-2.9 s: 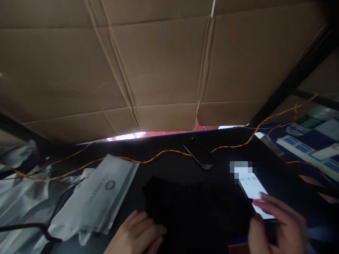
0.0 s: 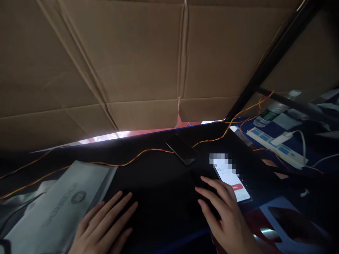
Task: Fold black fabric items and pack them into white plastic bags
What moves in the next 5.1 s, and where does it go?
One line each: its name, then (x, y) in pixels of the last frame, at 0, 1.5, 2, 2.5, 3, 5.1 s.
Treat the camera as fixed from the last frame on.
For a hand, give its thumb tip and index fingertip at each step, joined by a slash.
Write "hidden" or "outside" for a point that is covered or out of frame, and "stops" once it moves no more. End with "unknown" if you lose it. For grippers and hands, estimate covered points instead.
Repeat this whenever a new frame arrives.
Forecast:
black fabric garment: (164, 208) (158, 208) (158, 206) (145, 207) (154, 206) (157, 202)
frosted white plastic bag with logo: (66, 208) (66, 208) (66, 208) (66, 208) (66, 208) (106, 204)
left hand: (126, 229)/(136, 204) (135, 225)/(141, 199) (132, 228)/(140, 203) (129, 221)/(135, 195) (143, 213)/(145, 187) (103, 222)/(114, 215)
right hand: (202, 200)/(194, 190) (177, 197)/(182, 187) (178, 195)/(173, 189) (149, 215)/(142, 194) (171, 200)/(162, 187) (145, 225)/(141, 203)

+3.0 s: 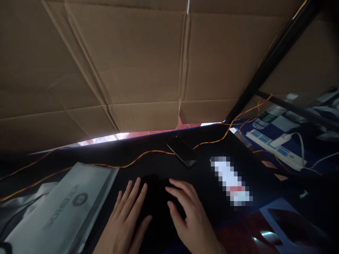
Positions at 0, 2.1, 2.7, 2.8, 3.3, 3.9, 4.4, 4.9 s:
black fabric garment: (156, 208) (159, 205) (153, 213) (152, 214) (141, 228) hidden hidden hidden
frosted white plastic bag with logo: (68, 210) (108, 205) (129, 209) (130, 210) (122, 218) (124, 218) (125, 220) (130, 216)
left hand: (145, 215)/(147, 189) (105, 226)/(115, 218) (131, 218)/(130, 215) (133, 218)/(134, 216) (125, 223)/(136, 199) (123, 236)/(135, 204) (130, 232)/(136, 201) (135, 232)/(138, 201)
right hand: (174, 202)/(164, 189) (147, 228)/(143, 206) (144, 231)/(141, 209) (138, 237)/(137, 214) (138, 248)/(130, 247) (125, 241)/(119, 207) (128, 231)/(112, 209) (127, 244)/(126, 240)

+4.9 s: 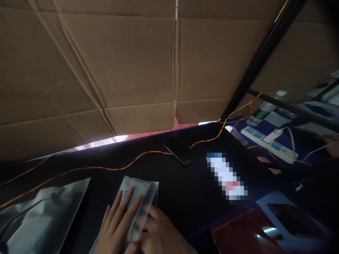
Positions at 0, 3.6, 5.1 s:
frosted white plastic bag with logo: (129, 215) (97, 210) hidden
frosted white plastic bag with logo: (49, 219) hidden (169, 213)
right hand: (127, 243)/(125, 239) (166, 204)/(157, 191) (190, 195)/(187, 180)

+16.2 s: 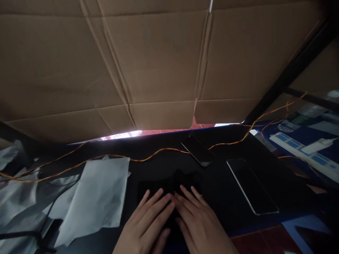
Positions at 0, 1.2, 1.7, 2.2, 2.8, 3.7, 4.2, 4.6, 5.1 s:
frosted white plastic bag with logo: (98, 198) (98, 198) (98, 198) (102, 195) (118, 201) (135, 194) (140, 205) (141, 209) (139, 207)
black fabric garment with white logo: (169, 201) (164, 203) (166, 207) (165, 207) (165, 208) (179, 215) (174, 209) (167, 218) (167, 211)
left hand: (161, 220)/(174, 200) (144, 217)/(154, 196) (164, 221)/(171, 195) (123, 200)/(122, 197) (124, 215)/(121, 220) (131, 202)/(130, 208) (146, 202)/(150, 210) (149, 212)/(151, 218) (145, 201)/(148, 204)
right hand: (179, 217)/(168, 197) (160, 228)/(157, 217) (173, 207)/(162, 187) (199, 205)/(189, 187) (147, 223)/(137, 216) (180, 249)/(169, 218) (174, 226)/(164, 204) (164, 225)/(152, 205) (168, 225)/(154, 206)

